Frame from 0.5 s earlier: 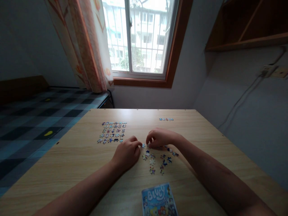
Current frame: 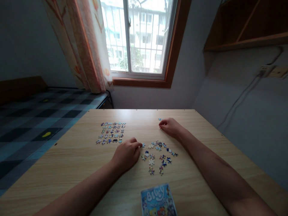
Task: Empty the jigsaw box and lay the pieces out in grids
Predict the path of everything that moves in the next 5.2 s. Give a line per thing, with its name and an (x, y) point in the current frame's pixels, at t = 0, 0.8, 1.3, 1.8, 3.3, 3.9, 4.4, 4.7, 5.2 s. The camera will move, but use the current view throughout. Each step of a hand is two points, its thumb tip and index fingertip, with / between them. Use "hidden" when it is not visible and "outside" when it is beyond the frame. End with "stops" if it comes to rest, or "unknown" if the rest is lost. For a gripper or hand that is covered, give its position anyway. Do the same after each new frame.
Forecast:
light blue jigsaw piece: (144, 145) (144, 145) (144, 145) (144, 145) (166, 124) (164, 122) stops
left hand: (138, 147)/(143, 147) (138, 148)/(143, 147) (139, 148)/(143, 148) (138, 148)/(143, 148) (138, 147)/(142, 149) (137, 147)/(142, 145) (139, 151)/(146, 152) (140, 151)/(144, 155) (143, 153)/(146, 153)
right hand: (160, 126)/(159, 126) (163, 123)/(161, 124) (162, 124)/(159, 123) (163, 123)/(160, 124) (167, 124)/(165, 125) (165, 123)/(163, 123) (166, 123)/(163, 122) (165, 126)/(163, 126) (161, 140)/(160, 138)

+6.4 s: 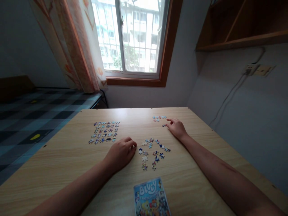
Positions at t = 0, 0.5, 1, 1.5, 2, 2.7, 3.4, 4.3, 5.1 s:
dark multicolored jigsaw piece: (164, 125) (164, 124) (161, 121) stops
yellowish multicolored jigsaw piece: hidden hidden hidden hidden hidden (138, 139) (165, 121) stops
left hand: (135, 146)/(137, 149) (134, 146)/(135, 149) (133, 146)/(135, 149) (133, 146)/(135, 149) (132, 146)/(135, 148) (129, 145)/(134, 146) (129, 146)/(135, 147) (129, 146)/(135, 148) (136, 150)/(144, 145)
right hand: (167, 124)/(166, 121) (165, 125)/(163, 126) (163, 122)/(161, 122) (163, 122)/(161, 122) (164, 122)/(161, 121) (143, 140)/(139, 140) (167, 122)/(165, 122) (166, 121)/(164, 120) (152, 131)/(151, 132)

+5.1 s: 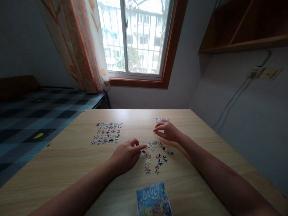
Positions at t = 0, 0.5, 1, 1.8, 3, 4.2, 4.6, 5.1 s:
pale pink jigsaw piece: (147, 146) (144, 147) (171, 122) (170, 123) (170, 122) hidden hidden hidden
brown and blue jigsaw piece: (154, 142) (154, 142) (154, 142) (154, 142) (154, 142) (158, 129) (158, 126) (158, 126)
navy and white jigsaw piece: (143, 152) (143, 152) (143, 152) (143, 152) (143, 152) (142, 146) stops
left hand: (139, 151)/(147, 147) (140, 149)/(144, 148) (138, 146)/(142, 146) (139, 146)/(142, 148) (140, 149)/(144, 151) (142, 152)/(146, 153) stops
right hand: (155, 133)/(154, 133) (147, 148)/(145, 148) (171, 121)/(169, 122) (172, 123)/(170, 123) (169, 121)/(167, 120) (160, 130)/(159, 132) (161, 127)/(159, 126) (161, 127)/(158, 125)

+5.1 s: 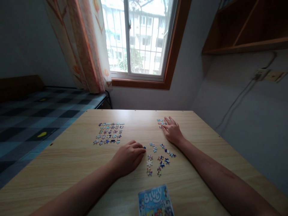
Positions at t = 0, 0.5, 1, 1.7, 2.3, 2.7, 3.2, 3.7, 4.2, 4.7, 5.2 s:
navy and white jigsaw piece: (144, 148) (144, 148) (144, 148) (144, 148) (144, 148) (144, 148) (144, 148) (162, 134) (169, 128) stops
pale blue patterned jigsaw piece: (152, 145) (152, 145) (152, 145) (157, 136) (164, 127) stops
left hand: (144, 154)/(147, 154) (144, 153)/(148, 154) (142, 152)/(147, 150) (139, 153)/(145, 153) (139, 154)/(146, 153) (139, 154)/(146, 152) (137, 150)/(141, 153) (137, 152)/(139, 156) stops
right hand: (163, 128)/(160, 126) (163, 128)/(160, 126) (162, 128)/(159, 125) (160, 137)/(159, 140) (166, 128)/(165, 129) (165, 128)/(164, 128) (153, 139)/(151, 140) (163, 135)/(162, 137) (170, 128)/(168, 129) stops

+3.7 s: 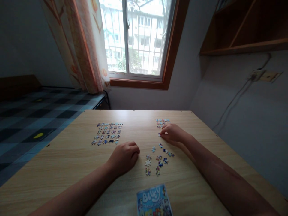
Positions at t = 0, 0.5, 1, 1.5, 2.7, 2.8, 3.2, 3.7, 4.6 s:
navy and white jigsaw piece: (160, 134) (167, 128) stops
turquoise jigsaw piece: (153, 149) (153, 149) (153, 149) (153, 149) (153, 143) (155, 139) (169, 130) (169, 127) (168, 127)
orange and blue jigsaw piece: (149, 157) (149, 157) (149, 157) (149, 157) (147, 154) (146, 153) (145, 152) stops
left hand: (135, 152)/(138, 157) (136, 152)/(139, 157) (136, 152)/(139, 156) (136, 152)/(139, 156) (140, 155)/(147, 155) (140, 154)/(145, 154) (140, 153)/(145, 153) (140, 153)/(145, 153) (135, 152)/(139, 154)
right hand: (162, 135)/(160, 137) (169, 129)/(166, 129) (168, 128)/(166, 129) (167, 127)/(165, 128) (154, 142)/(153, 143) (155, 139)/(154, 141) (171, 132)/(169, 133) (171, 128)/(168, 127) (147, 152)/(145, 153)

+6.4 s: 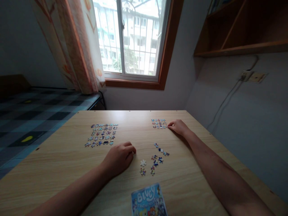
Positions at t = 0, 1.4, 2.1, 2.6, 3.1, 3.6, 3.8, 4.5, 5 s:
white jigsaw piece: (143, 163) (142, 157) (141, 156) (152, 135) (156, 132) stops
blue and cream jigsaw piece: (156, 145) (156, 145) (156, 145) (156, 145) (156, 145) (156, 144) (159, 139) (159, 132) (158, 131)
left hand: (131, 153)/(135, 156) (140, 158)/(141, 159) (141, 158)/(143, 156) (153, 133)/(152, 136) (152, 133)/(155, 134) (153, 134)/(154, 135) (154, 134)/(155, 135) stops
right hand: (169, 127)/(167, 127) (164, 129)/(167, 135) (168, 128)/(171, 136) (168, 127)/(170, 135) (167, 128)/(170, 136) (163, 144)/(155, 146) (164, 139)/(158, 139) (163, 133)/(160, 131) (162, 133)/(158, 131)

